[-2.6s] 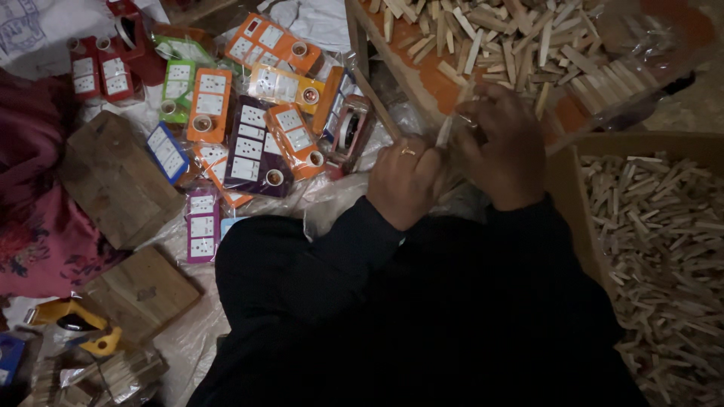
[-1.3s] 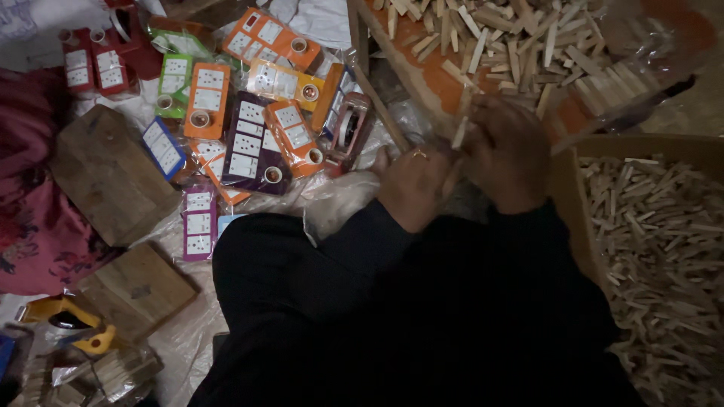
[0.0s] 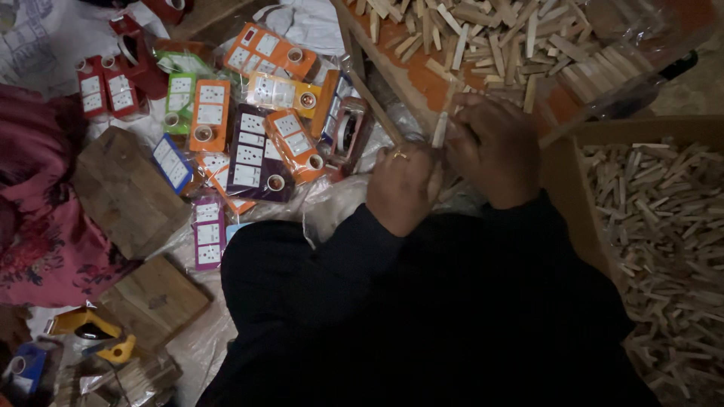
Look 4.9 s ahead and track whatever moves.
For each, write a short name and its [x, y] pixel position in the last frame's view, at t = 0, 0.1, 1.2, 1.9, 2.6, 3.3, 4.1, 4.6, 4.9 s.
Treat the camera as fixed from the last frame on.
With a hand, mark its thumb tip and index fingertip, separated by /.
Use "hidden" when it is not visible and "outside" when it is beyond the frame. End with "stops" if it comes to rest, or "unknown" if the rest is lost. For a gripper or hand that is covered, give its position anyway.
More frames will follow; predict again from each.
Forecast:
small pale wooden stick: [440, 130] [441, 129] [423, 130] [426, 127] [434, 131] [441, 128] [442, 132] [438, 129] [437, 129]
clear plastic pouch of wooden sticks: [455, 99] [455, 100] [452, 105] [445, 111] [450, 100] stops
left hand: [441, 164]/[436, 154] [444, 160]/[437, 149] [419, 153]/[412, 148] [427, 149]/[418, 146] [435, 155]/[428, 150] [440, 154]/[437, 138] [440, 153]/[433, 141] [439, 152]/[431, 148] [439, 153]/[430, 151]
right hand: [453, 125]/[465, 124] [454, 124]/[465, 123] [440, 130]/[461, 128] [441, 126]/[443, 106] [448, 135]/[445, 125] [452, 125]/[457, 119] [456, 121]/[463, 114] [452, 124]/[462, 120] [447, 129]/[456, 123]

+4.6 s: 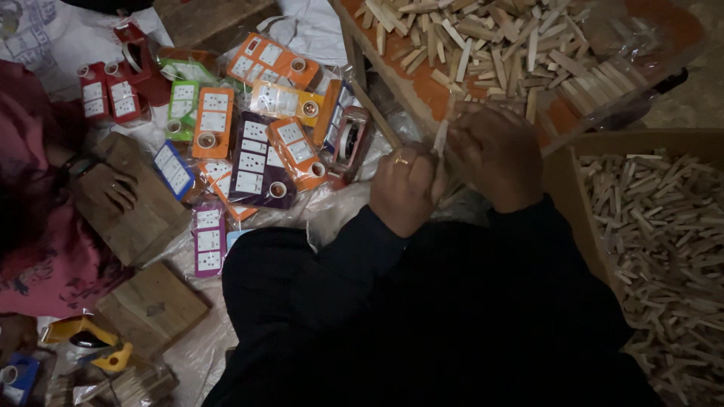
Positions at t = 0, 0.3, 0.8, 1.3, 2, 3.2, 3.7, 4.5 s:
small pale wooden stick: [440, 138] [439, 138] [429, 142] [432, 151] [454, 161] [446, 158] [441, 158] [432, 161]
clear plastic pouch of wooden sticks: [455, 109] [455, 110] [457, 115] [462, 121] [461, 126] [443, 121] [441, 122] [436, 123]
left hand: [441, 161]/[433, 156] [441, 161]/[432, 159] [427, 164]/[420, 157] [422, 169]/[420, 162] [437, 182]/[436, 168] [431, 176]/[424, 162] [425, 175]/[420, 162] [416, 178]/[414, 169]
right hand: [454, 133]/[463, 129] [449, 138]/[457, 132] [451, 135]/[477, 113] [459, 156]/[482, 134] [474, 166]/[496, 150] [472, 135]/[468, 125] [468, 135]/[470, 120] [468, 133]/[477, 133]

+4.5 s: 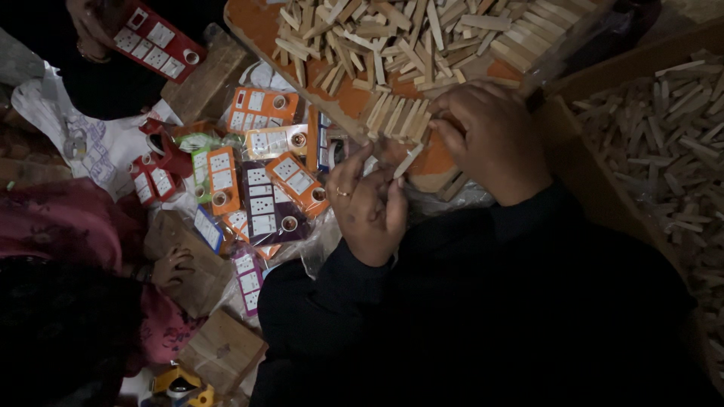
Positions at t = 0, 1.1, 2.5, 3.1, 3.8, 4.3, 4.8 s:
small pale wooden stick: [407, 162] [414, 162] [419, 156] [411, 158] [392, 169] [400, 176] [385, 131]
clear plastic pouch of wooden sticks: [398, 122] [400, 123] [410, 121] [394, 124] [406, 124] [418, 118] [439, 112]
left hand: [396, 183]/[391, 175] [407, 188]/[396, 183] [401, 177]/[397, 168] [402, 183]/[393, 172] [387, 194]/[377, 189] [395, 202]/[382, 195] [363, 149]/[360, 154]
right hand: [436, 121]/[446, 118] [425, 177]/[451, 137] [427, 165]/[432, 161] [428, 168]/[433, 164] [454, 156]/[460, 154] [430, 150]/[424, 143] [441, 155]/[445, 136]

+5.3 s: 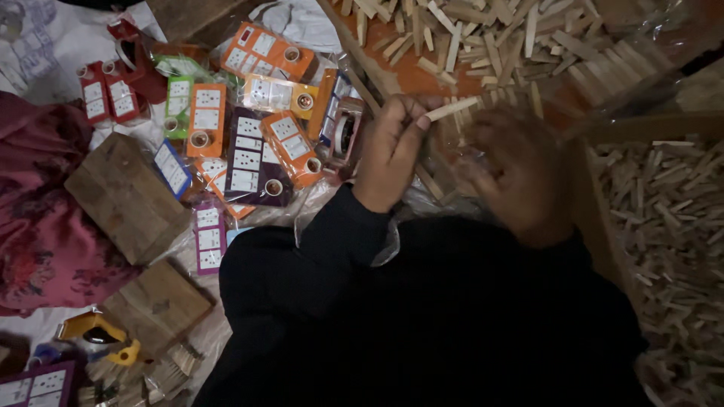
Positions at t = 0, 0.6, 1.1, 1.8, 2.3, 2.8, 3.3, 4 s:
small pale wooden stick: [451, 109] [458, 201] [466, 174] [456, 175] [444, 138] [443, 125] [445, 123] [456, 116]
clear plastic pouch of wooden sticks: [481, 120] [496, 108] [493, 104] [493, 106] [496, 107] [481, 92] stops
left hand: [421, 120]/[420, 122] [438, 219]/[428, 212] [465, 201]/[455, 188] [446, 197]/[435, 190] [442, 166]/[431, 154] [441, 155]/[433, 139] [445, 153]/[436, 143] [451, 159]/[452, 127]
right hand: [462, 157]/[473, 138] [467, 146]/[486, 130] [483, 135]/[493, 127] [476, 147]/[486, 125] [484, 149]/[490, 139] [464, 133]/[467, 99] [465, 123]/[473, 108] [467, 121]/[475, 118]

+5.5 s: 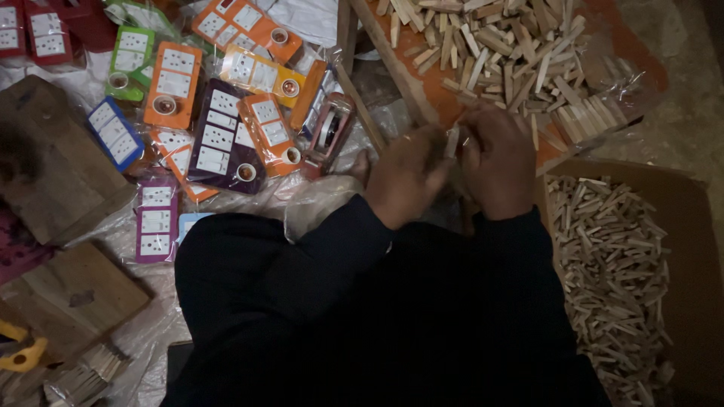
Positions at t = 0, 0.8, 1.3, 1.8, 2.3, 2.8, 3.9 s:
small pale wooden stick: [451, 142] [462, 154] [473, 157] [479, 148] [477, 147] [478, 145] [473, 133]
clear plastic pouch of wooden sticks: [477, 113] [479, 125] [484, 133] [488, 131] [488, 130] [489, 129] [490, 124]
left hand: [446, 161]/[441, 135] [462, 178]/[454, 165] [471, 180]/[470, 175] [481, 181]/[476, 174] [467, 169]/[465, 163] [469, 174]/[465, 169] [471, 164]/[469, 155]
right hand: [470, 133]/[468, 125] [473, 146]/[475, 135] [491, 156]/[488, 151] [491, 152]/[493, 153] [482, 163]/[497, 152] [482, 156]/[498, 151] [482, 157]/[496, 140]

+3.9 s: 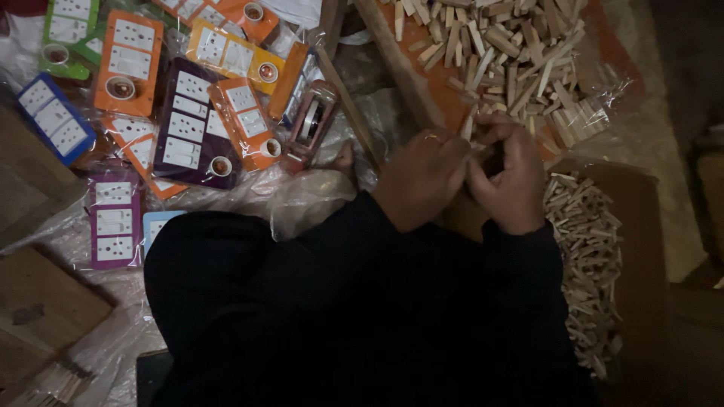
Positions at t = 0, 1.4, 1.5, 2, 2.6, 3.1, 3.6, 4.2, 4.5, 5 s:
small pale wooden stick: [466, 130] [479, 170] [477, 168] [485, 176] [469, 173] [457, 165] [458, 168] stops
clear plastic pouch of wooden sticks: [483, 122] [498, 146] [503, 144] [508, 147] [475, 145] [463, 134] stops
left hand: [464, 162]/[463, 153] [462, 176]/[480, 148] [467, 175]/[476, 144] [473, 183]/[475, 156] [451, 176]/[459, 162] [447, 170]/[468, 154] [447, 174]/[471, 154] [437, 159]/[455, 150] stops
right hand: [471, 154]/[487, 138] [489, 183]/[499, 179] [497, 182]/[518, 178] [501, 184]/[503, 178] [486, 178]/[488, 160] [462, 169]/[465, 154] [465, 174]/[465, 164] [467, 170]/[474, 167] [479, 169]/[481, 167] [472, 171]/[485, 171]

